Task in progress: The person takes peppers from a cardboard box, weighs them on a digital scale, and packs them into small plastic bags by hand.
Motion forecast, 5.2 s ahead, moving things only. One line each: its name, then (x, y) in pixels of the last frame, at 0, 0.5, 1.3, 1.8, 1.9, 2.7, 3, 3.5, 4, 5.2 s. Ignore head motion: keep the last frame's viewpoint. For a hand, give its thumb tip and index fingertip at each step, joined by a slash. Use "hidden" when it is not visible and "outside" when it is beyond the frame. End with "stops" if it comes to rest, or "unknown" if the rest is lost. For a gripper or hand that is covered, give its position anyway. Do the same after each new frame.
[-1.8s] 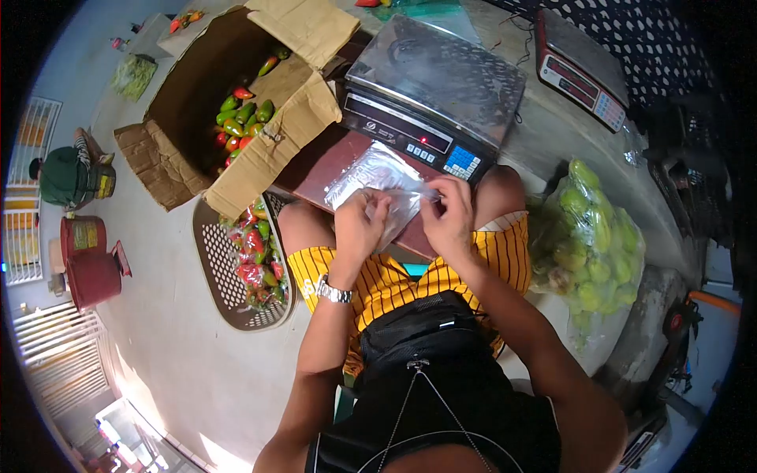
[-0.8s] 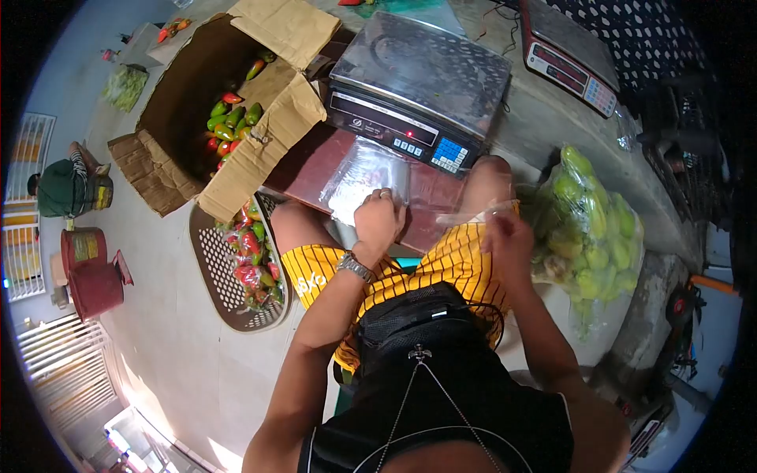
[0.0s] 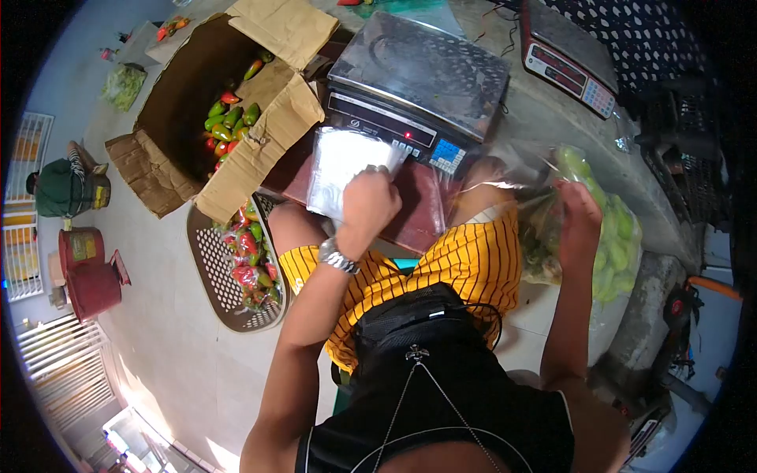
clear plastic bag: (509, 180) (452, 189) (414, 186) (418, 172) (419, 177) (396, 189) (392, 191) (384, 192) (384, 186) (392, 200)
stack of clear plastic bags: (351, 169) (355, 224) stops
left hand: (388, 186)/(380, 181) (459, 211)/(441, 124) (359, 180)/(340, 129) (398, 153)/(395, 153) (393, 165)/(387, 169) (374, 167)/(362, 188) (368, 168)/(360, 188) (372, 180)/(365, 182) (371, 177)/(359, 183) (372, 202)/(358, 205)
right hand: (568, 188)/(559, 189) (484, 181)/(484, 172) (483, 133)/(480, 129) (453, 146)/(458, 140) (449, 147)/(452, 143) (425, 145)/(432, 143) (414, 142)/(426, 141) (393, 162)/(392, 156) (395, 144)/(403, 138) (431, 178)/(437, 193)

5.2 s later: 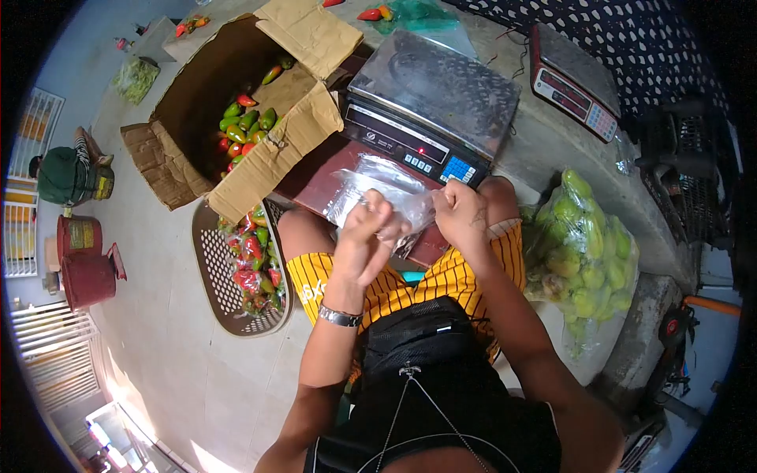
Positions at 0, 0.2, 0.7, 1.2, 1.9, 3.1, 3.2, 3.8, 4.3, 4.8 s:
clear plastic bag: (408, 210) (407, 214) (419, 220) (407, 219) (403, 211) (347, 209) (339, 209) (357, 203) (361, 197) (358, 197)
red pepper: hidden hidden hidden hidden hidden (252, 152) (247, 151) (232, 123) (439, 87) (422, 76)
short green pepper: hidden hidden hidden hidden hidden hidden hidden (236, 107) (447, 76) (437, 71)
yellow-green pepper: hidden hidden hidden hidden hidden hidden hidden (224, 105) (336, 90) (454, 97)
left hand: (392, 210)/(378, 212) (392, 200)/(380, 204) (412, 212)/(401, 209) (381, 205)/(382, 197) (390, 211)/(390, 196) (354, 207)/(357, 196) (354, 207)/(356, 197) (352, 212)/(358, 198) stops
right hand: (444, 192)/(449, 207) (436, 196)/(441, 193) (438, 199)/(438, 201) (429, 210)/(428, 188) (414, 213)/(418, 203) (252, 158)/(248, 134) (257, 161)/(250, 134) (245, 137)/(235, 103) (444, 103)/(442, 68) (416, 90)/(431, 63)

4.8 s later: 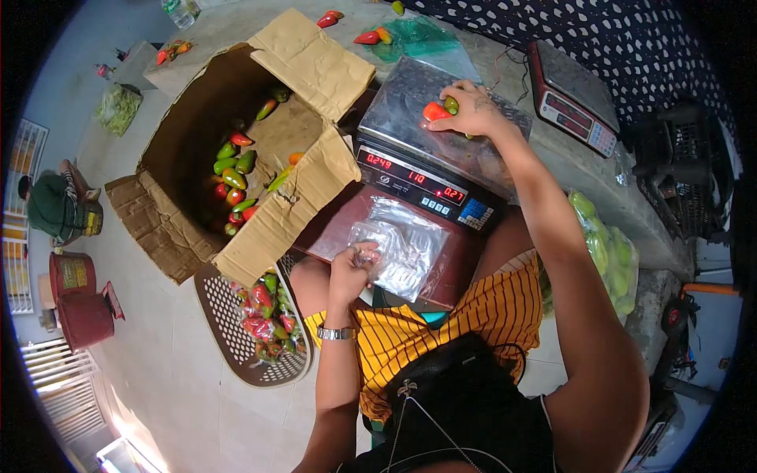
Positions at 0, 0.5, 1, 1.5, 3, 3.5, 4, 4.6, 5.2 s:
clear plastic bag: (376, 245) (374, 244) (374, 244) (366, 258) (377, 246) stops
slender green pepper: (279, 180) (279, 180) (279, 180) (279, 180) (504, 133) (502, 138) stops
orange pepper: (296, 157) (296, 157) (296, 157) hidden hidden (537, 169) (460, 140) (459, 153) (464, 155)
right hand: (433, 129)/(444, 97) (437, 107)/(449, 89) (442, 66)/(456, 54) (261, 181)/(263, 165) (491, 129)/(504, 136) (545, 141)/(539, 150) (462, 153)/(457, 128) (463, 166)/(459, 140) (487, 142)/(497, 124)

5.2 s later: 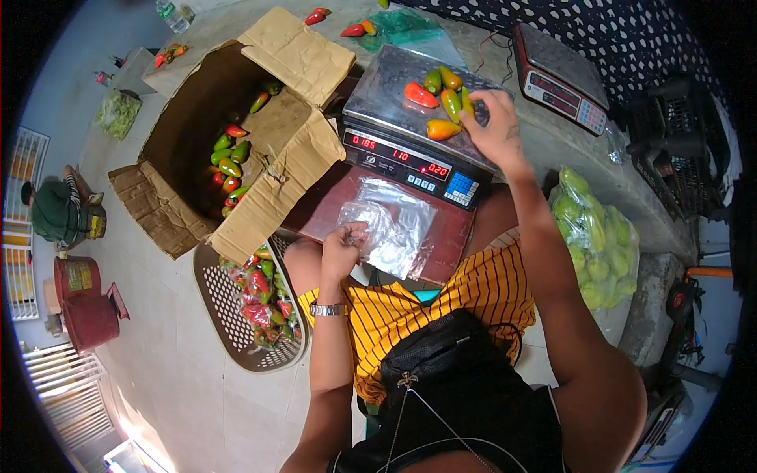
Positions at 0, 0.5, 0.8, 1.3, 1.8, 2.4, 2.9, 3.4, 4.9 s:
clear plastic bag: (367, 227) (366, 227) (366, 228) (374, 211) (396, 214) (419, 209) (400, 208) (403, 219) (383, 206)
red pepper: (420, 96) (420, 96) (420, 96) (420, 96) (420, 96) (420, 96) (421, 97) (411, 200) hidden
short green pepper: (432, 82) (432, 82) (432, 82) (432, 82) (432, 82) (432, 82) (436, 94) (432, 226) hidden
yellow-green pepper: (451, 104) (450, 107) (444, 113) (451, 138) (412, 212) hidden hidden hidden hidden
slender green pepper: (466, 103) (466, 103) (469, 111) (476, 125) hidden hidden hidden hidden hidden
orange pepper: (442, 129) (443, 128) (439, 125) (448, 150) (429, 210) (418, 207) (394, 206) hidden hidden
left hand: (360, 241)/(364, 227) (361, 241)/(364, 228) (362, 241)/(365, 228) (362, 216)/(362, 200) (405, 225)/(401, 191) (408, 206)/(403, 179) (386, 210)/(383, 182) (393, 213)/(383, 175) (332, 197)/(336, 188)
right hand: (465, 115)/(472, 97) (436, 136)/(448, 93) (429, 136)/(439, 101) (442, 154)/(449, 135) (437, 187)/(413, 193) (439, 105)/(447, 85) (416, 111)/(422, 94) (413, 213)/(404, 206) (431, 163)/(437, 155)

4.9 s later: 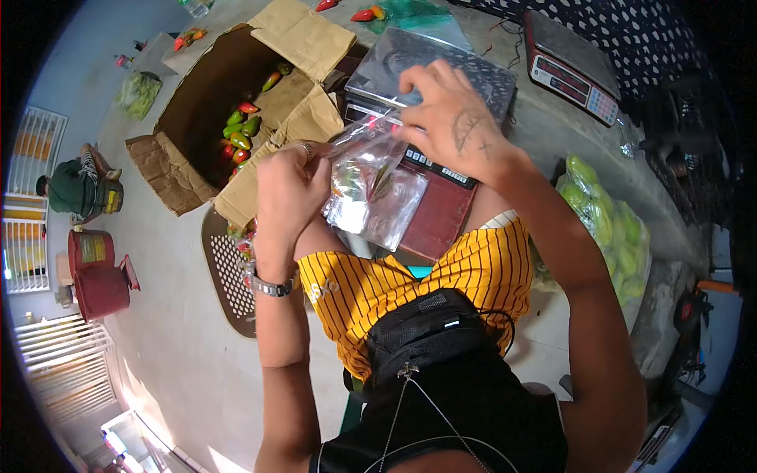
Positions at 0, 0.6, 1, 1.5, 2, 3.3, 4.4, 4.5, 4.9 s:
clear plastic bag: (362, 166) (371, 165) (395, 170) (393, 216) (410, 239) (430, 250) (402, 248) (406, 228) (449, 225)
red pepper: hidden (382, 187) hidden hidden hidden (448, 237) hidden hidden (421, 247)
orange pepper: hidden hidden hidden hidden hidden (413, 274) hidden hidden (470, 229)
left hand: (316, 157)/(322, 150) (380, 147)/(340, 147) (408, 99)/(363, 114) (411, 207)/(403, 165) (423, 229)/(424, 199) (419, 217)/(419, 239) (396, 232)/(395, 232) (396, 222)/(392, 221) (406, 199)/(416, 195)
right hand: (408, 125)/(414, 118) (401, 101)/(405, 100) (385, 175)/(383, 139) (394, 202)/(386, 172) (392, 191)/(401, 196) (493, 102)/(493, 148) (447, 166)/(452, 187) (433, 169)/(436, 193) (414, 231)/(407, 241)

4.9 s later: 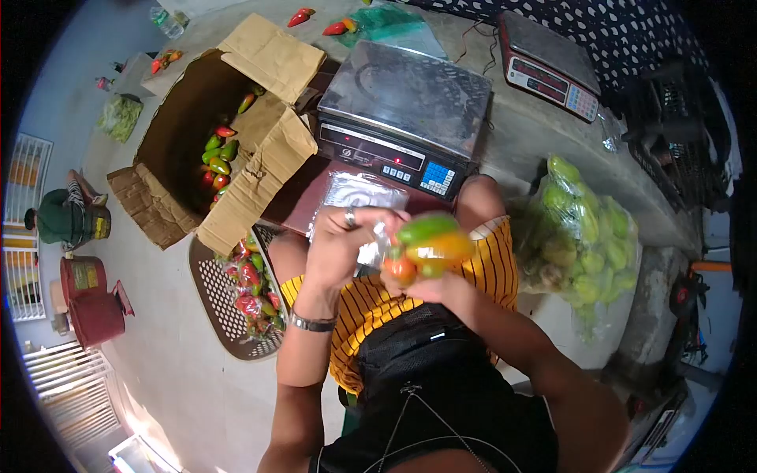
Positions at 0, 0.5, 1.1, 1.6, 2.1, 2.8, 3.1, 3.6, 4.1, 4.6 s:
clear plastic bag: (426, 246) (401, 198) (441, 228) (395, 272) (430, 201) (388, 242) (424, 176) (404, 245) (404, 248) (409, 195)
red pepper: (399, 271) (391, 175) (439, 227) (374, 275) (422, 218) (382, 238) (421, 182) (387, 241) hidden hidden
orange pepper: (447, 248) (409, 217) (462, 203) hidden hidden hidden hidden (417, 255) hidden hidden
left hand: (380, 225)/(389, 220) (371, 188)/(375, 182) (402, 207)/(408, 202) (365, 241)/(368, 239) (388, 207)/(395, 201) (382, 210)/(385, 202) (390, 198)/(397, 195) (392, 211)/(399, 207) (395, 225)/(397, 222) (377, 212)/(379, 214)
right hand: (392, 253)/(386, 262) (384, 240)/(383, 261) (388, 255)/(392, 274) (409, 226)/(392, 228) (396, 229)/(395, 246) (414, 208)/(413, 224) (405, 217)/(395, 233) (409, 206)/(409, 216) (403, 215)/(406, 220) (389, 221)/(395, 212)

